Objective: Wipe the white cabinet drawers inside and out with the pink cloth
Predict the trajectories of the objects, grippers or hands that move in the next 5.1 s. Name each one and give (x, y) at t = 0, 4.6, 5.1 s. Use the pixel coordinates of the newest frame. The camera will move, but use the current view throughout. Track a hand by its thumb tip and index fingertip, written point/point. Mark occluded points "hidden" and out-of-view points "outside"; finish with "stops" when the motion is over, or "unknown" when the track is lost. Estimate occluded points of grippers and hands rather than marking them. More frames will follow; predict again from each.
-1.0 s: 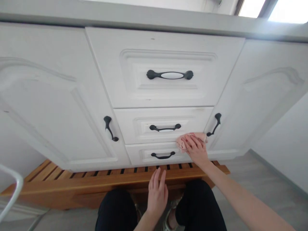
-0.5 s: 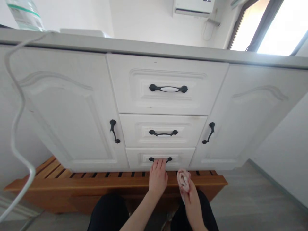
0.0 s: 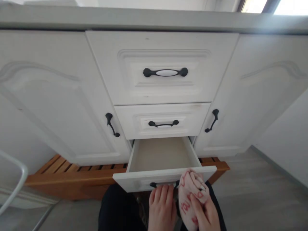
pink cloth: (192, 196) (140, 174) (143, 165)
right hand: (193, 196)/(192, 184) (141, 181)/(142, 176) (146, 166)/(147, 165)

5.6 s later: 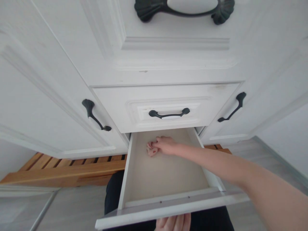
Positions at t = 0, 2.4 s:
pink cloth: (153, 149) (188, 171)
right hand: (157, 150)/(154, 149) (179, 172)/(177, 166)

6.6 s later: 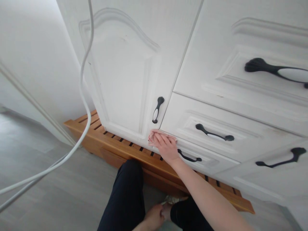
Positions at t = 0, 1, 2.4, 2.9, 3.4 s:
pink cloth: (159, 137) (212, 162) (156, 139) (152, 141) (182, 166)
left hand: (162, 217)/(166, 212) (162, 208)/(163, 209) (167, 211)/(167, 212) (162, 213)/(165, 213) (161, 212)/(164, 213)
right hand: (158, 144)/(152, 137) (218, 170)/(208, 163) (156, 145)/(151, 140) (150, 150)/(146, 146) (186, 167)/(179, 164)

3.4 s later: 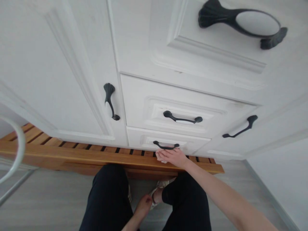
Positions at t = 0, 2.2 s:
pink cloth: (163, 156) (165, 194)
left hand: (150, 202)/(153, 202) (189, 133)/(194, 119)
right hand: (166, 156)/(159, 155) (168, 192)/(164, 189)

